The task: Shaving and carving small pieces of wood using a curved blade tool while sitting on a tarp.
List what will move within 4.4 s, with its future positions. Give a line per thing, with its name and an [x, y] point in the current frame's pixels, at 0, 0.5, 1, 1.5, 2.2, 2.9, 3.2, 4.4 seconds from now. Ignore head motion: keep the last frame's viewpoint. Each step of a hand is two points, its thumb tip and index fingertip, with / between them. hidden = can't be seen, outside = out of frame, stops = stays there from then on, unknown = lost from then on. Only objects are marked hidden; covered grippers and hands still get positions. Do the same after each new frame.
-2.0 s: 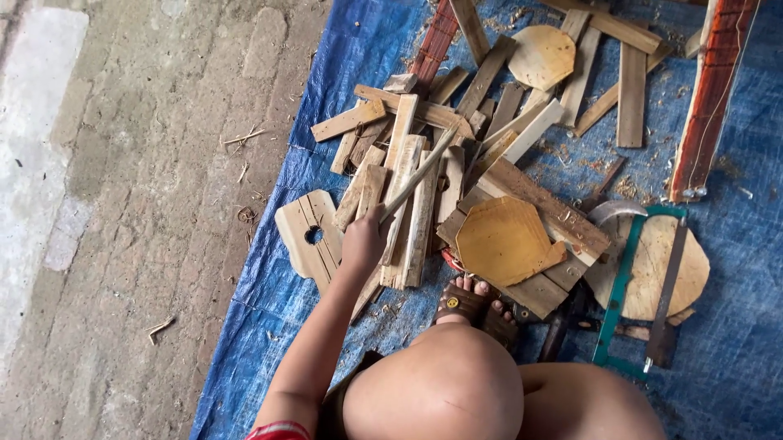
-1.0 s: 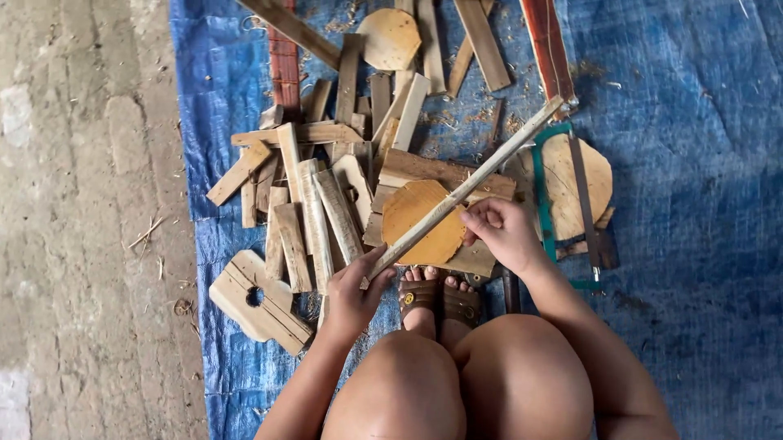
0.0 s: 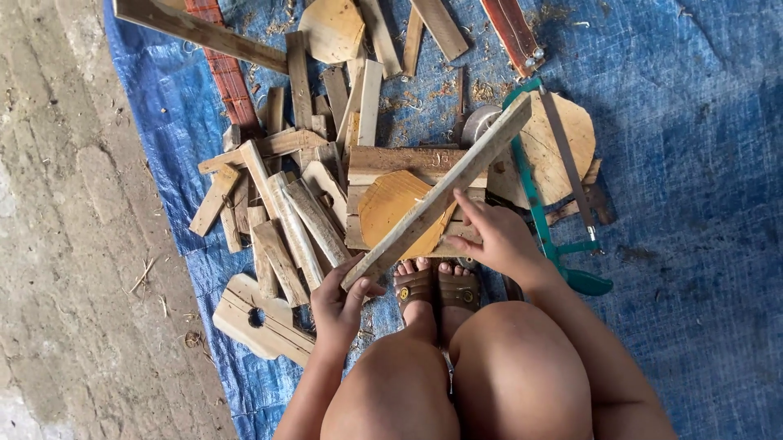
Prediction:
long pale wooden slat: [438, 196] [428, 214] [395, 211] [398, 212] [409, 210] [412, 215] [417, 222] [411, 197]
dark curved hook knife: [477, 125] [477, 125] [477, 125] [477, 125] [477, 125] [477, 125] [512, 225] [549, 197]
left hand: [369, 279]/[363, 254] [371, 282]/[364, 260] [353, 274]/[347, 258] [355, 271]/[352, 256] [370, 264]/[364, 250] [378, 264]/[371, 250] [389, 263]/[380, 251] [387, 219]/[370, 213]
right hand: [451, 236]/[456, 186] [539, 203]/[530, 190] [475, 238]/[473, 225] [443, 209]/[447, 208] [474, 227]/[477, 216] [493, 225]/[494, 226] [490, 254]/[510, 247] [540, 238]/[536, 235]

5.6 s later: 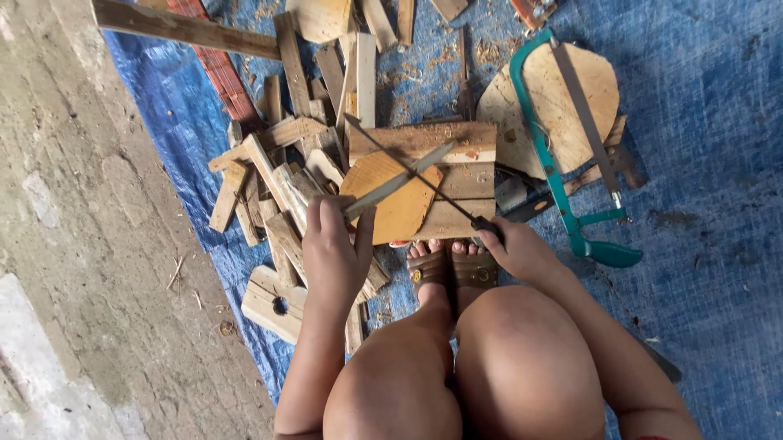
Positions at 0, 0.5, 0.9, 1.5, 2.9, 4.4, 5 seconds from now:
long pale wooden slat: [394, 185] [400, 190] [409, 196] [407, 192] [408, 198] [389, 197] [387, 189]
dark curved hook knife: [450, 202] [449, 211] [467, 199] [443, 214] [451, 219] [480, 182] [481, 174]
left hand: [369, 205]/[351, 204] [392, 212]/[360, 214] [406, 225]/[374, 225] [393, 217]/[364, 220] [382, 233]/[369, 241] [362, 229]/[331, 231] [354, 220]/[328, 223]
right hand: [486, 228]/[488, 230] [491, 251]/[498, 242] [497, 233]/[502, 233] [481, 244]/[482, 248] [488, 249]/[492, 247] [497, 213]/[509, 218] [497, 208]/[511, 214]

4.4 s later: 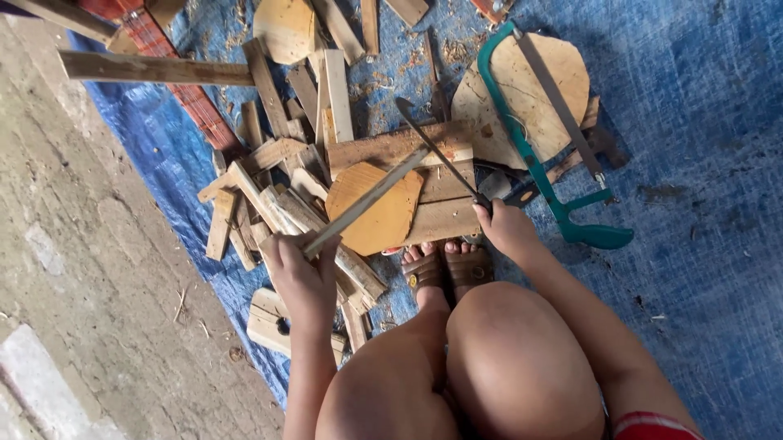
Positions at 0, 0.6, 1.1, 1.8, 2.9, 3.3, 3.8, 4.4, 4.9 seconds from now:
dark curved hook knife: [460, 178] [458, 167] [466, 156] [413, 139] stops
left hand: [340, 235]/[310, 240] [332, 227]/[307, 232] [339, 224]/[312, 231] [352, 232]/[322, 234] [364, 236]/[334, 236] [363, 237]/[334, 236] [365, 237]/[338, 236] stops
right hand: [482, 207]/[495, 211] [481, 203]/[496, 206] [495, 194]/[514, 193] [431, 152]/[431, 145] [447, 148]/[448, 151] [437, 157]/[431, 151] [436, 159]/[433, 157] [455, 146]/[453, 148] [407, 180]/[396, 181]

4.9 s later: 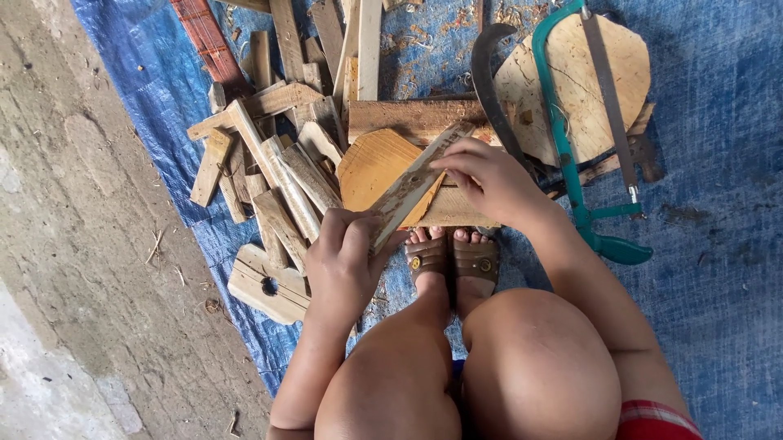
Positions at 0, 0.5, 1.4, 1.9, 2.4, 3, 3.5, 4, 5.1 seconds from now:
left hand: [401, 230]/[373, 225] [407, 236]/[381, 229] [406, 236]/[382, 229] [407, 234]/[381, 227] [407, 234]/[381, 228] [407, 230]/[387, 234] [403, 232]/[390, 237] stops
right hand: [450, 169]/[436, 168] [441, 174]/[437, 175] [445, 172]/[439, 172] [445, 169]/[444, 175] [461, 160]/[456, 159] [424, 210]/[414, 208] [424, 209]/[420, 210] [432, 206]/[437, 209] [434, 208]/[425, 200]

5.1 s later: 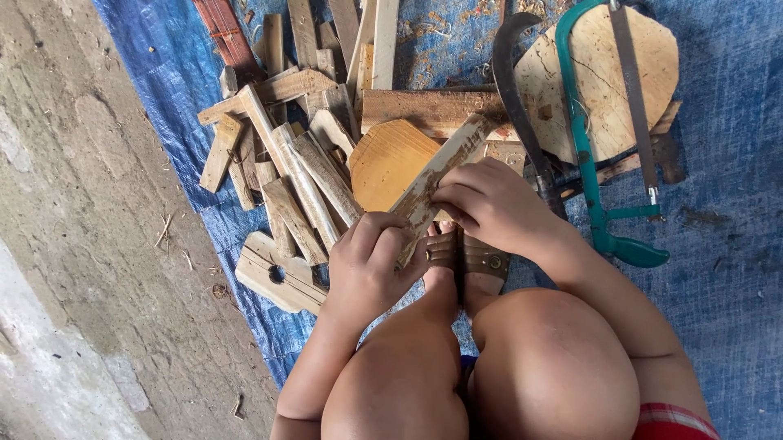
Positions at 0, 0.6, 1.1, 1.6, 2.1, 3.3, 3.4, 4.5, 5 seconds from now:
dark curved hook knife: [529, 141] [529, 141] [529, 141] [529, 141] [529, 141] [529, 141] [529, 141] [537, 159] [499, 188]
left hand: [417, 234]/[405, 238] [418, 234]/[409, 240] [416, 236]/[405, 241] [421, 236]/[410, 242] [421, 236]/[408, 241] [418, 236]/[407, 240] [416, 236]/[404, 240] [393, 247]/[341, 195] [396, 226]/[364, 221]
right hand: [447, 205]/[438, 198] [445, 200]/[445, 200] [485, 173]/[485, 180] [437, 212]/[432, 207] [436, 209]/[434, 204] [492, 183]/[458, 158] [521, 159]/[526, 137] [526, 192]/[535, 197] [504, 225]/[514, 224]

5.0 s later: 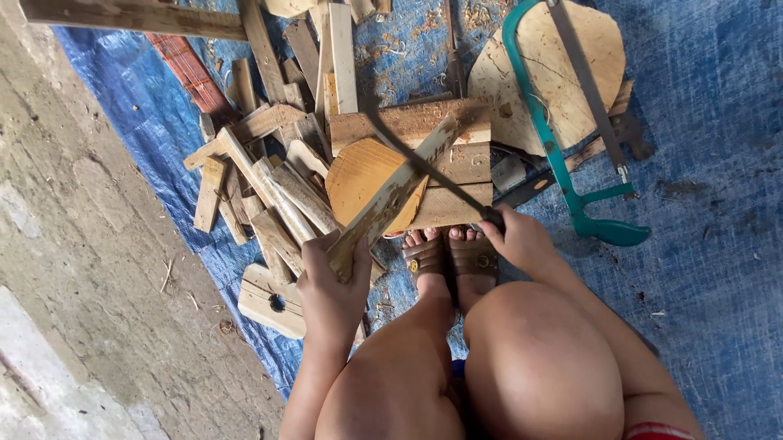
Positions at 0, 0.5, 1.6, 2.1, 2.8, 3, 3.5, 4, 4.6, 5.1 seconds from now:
long pale wooden slat: [391, 198] [389, 204] [389, 198] [385, 196] [384, 198] [368, 198] [374, 188] [363, 191] [359, 193] [399, 207]
dark curved hook knife: [459, 191] [482, 170] [465, 169] [474, 156] [475, 165] [472, 164] [466, 160] [466, 161] [464, 160] [471, 163]
left hand: [365, 240]/[335, 239] [367, 241]/[339, 241] [358, 241]/[334, 242] [350, 237]/[326, 238] [359, 240]/[336, 232] [341, 243]/[306, 201] [333, 227]/[325, 218] [302, 221]/[278, 215] [271, 224]/[266, 207] [360, 239]/[368, 239]
right hand: [484, 224]/[496, 223] [505, 205]/[518, 208] [484, 206]/[497, 208] [484, 184]/[502, 197] [493, 191]/[499, 213] [498, 190]/[503, 210] [498, 185]/[506, 208] [501, 184]/[508, 209] stops

